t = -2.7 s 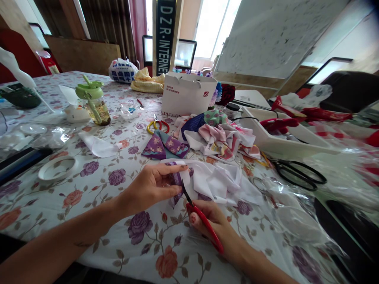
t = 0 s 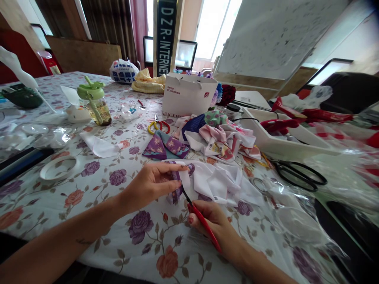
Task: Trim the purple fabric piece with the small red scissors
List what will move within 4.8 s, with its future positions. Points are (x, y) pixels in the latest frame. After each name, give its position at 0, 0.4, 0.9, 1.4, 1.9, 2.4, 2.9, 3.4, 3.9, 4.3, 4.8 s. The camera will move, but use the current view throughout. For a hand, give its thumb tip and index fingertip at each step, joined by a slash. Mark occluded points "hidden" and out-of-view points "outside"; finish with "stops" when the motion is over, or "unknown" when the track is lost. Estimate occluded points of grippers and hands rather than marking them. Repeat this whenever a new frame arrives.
left hand: (184, 184)/(189, 169) (183, 187)/(188, 166) (184, 188)/(189, 166) (186, 190)/(191, 167) (186, 191)/(191, 168) (186, 191)/(191, 167) (186, 190)/(191, 168) (185, 193)/(192, 169) (185, 193)/(191, 170) (185, 193)/(191, 169) (184, 183)/(189, 167)

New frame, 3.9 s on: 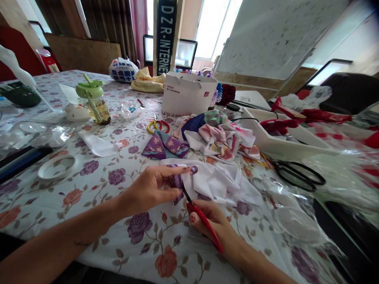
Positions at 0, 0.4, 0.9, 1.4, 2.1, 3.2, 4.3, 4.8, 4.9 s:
left hand: (185, 192)/(191, 170) (185, 192)/(191, 169) (184, 183)/(188, 167) (183, 186)/(187, 165) (185, 190)/(191, 169) (185, 190)/(190, 168) (187, 192)/(191, 170) stops

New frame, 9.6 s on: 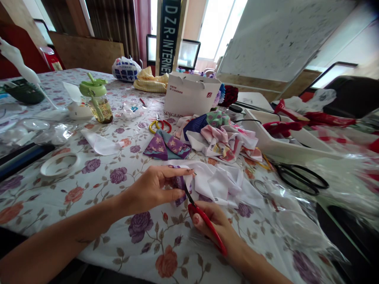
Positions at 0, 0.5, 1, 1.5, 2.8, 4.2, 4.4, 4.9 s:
left hand: (187, 194)/(194, 172) (188, 195)/(195, 172) (187, 195)/(194, 171) (188, 195)/(194, 171) (185, 187)/(193, 168) (188, 194)/(195, 172) stops

